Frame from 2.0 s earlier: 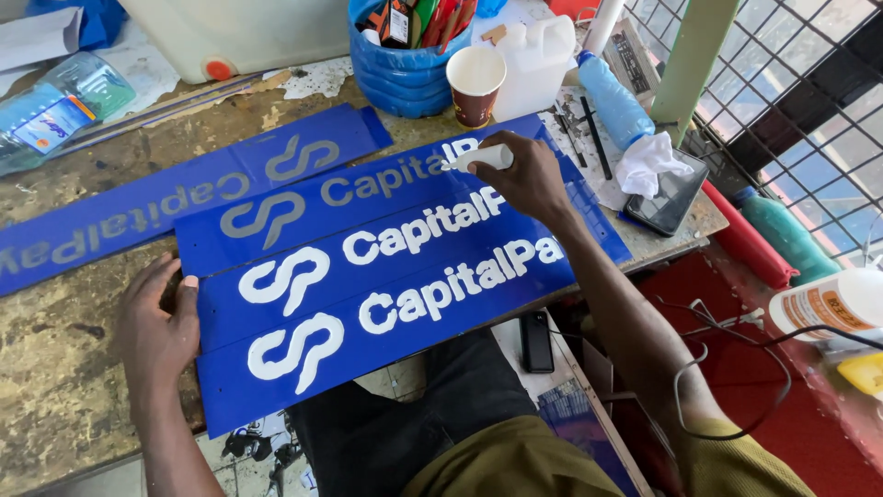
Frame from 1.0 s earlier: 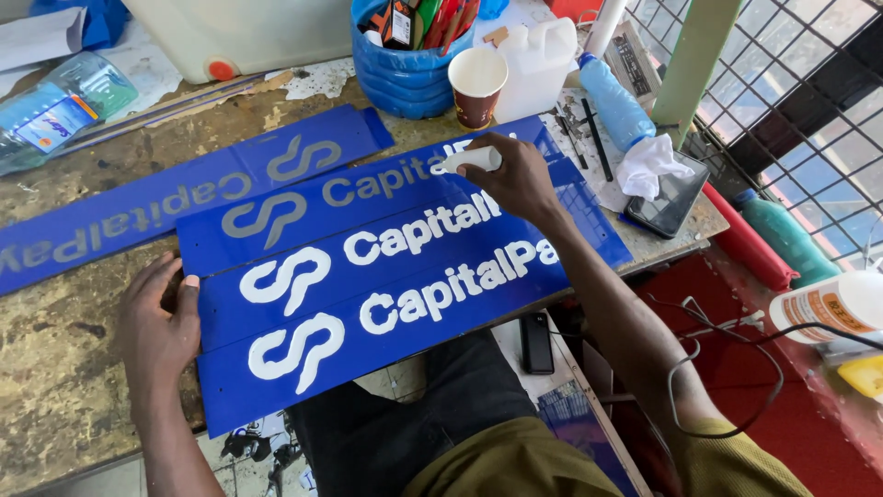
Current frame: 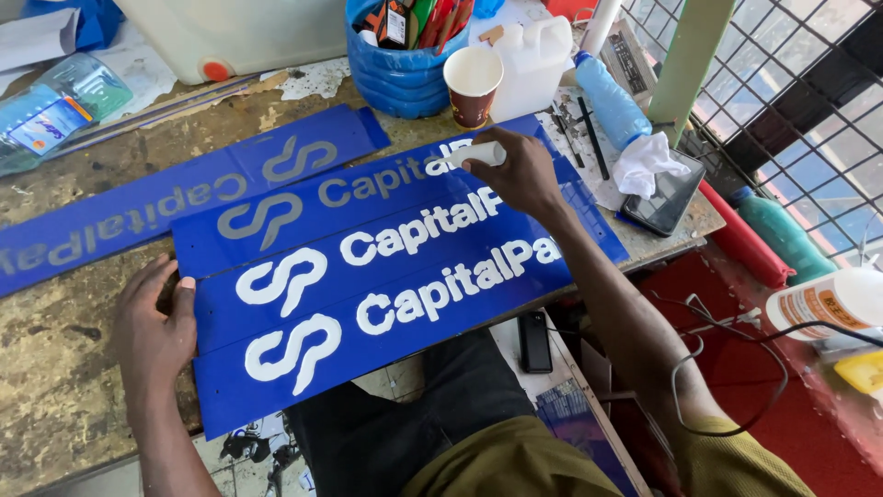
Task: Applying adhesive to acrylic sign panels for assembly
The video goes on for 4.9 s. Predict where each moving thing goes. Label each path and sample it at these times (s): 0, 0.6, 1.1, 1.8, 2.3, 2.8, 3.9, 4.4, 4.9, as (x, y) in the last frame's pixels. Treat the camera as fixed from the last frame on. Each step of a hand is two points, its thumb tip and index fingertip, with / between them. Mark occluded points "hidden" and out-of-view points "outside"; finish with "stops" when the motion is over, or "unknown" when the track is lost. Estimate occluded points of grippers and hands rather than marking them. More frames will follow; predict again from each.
right hand: (462, 163)/(473, 142) (461, 175)/(465, 154) (463, 167)/(473, 145) (461, 163)/(471, 143) (453, 165)/(463, 140) (450, 163)/(458, 139) (463, 161)/(474, 141) (455, 170)/(464, 146) (445, 169)/(455, 142)

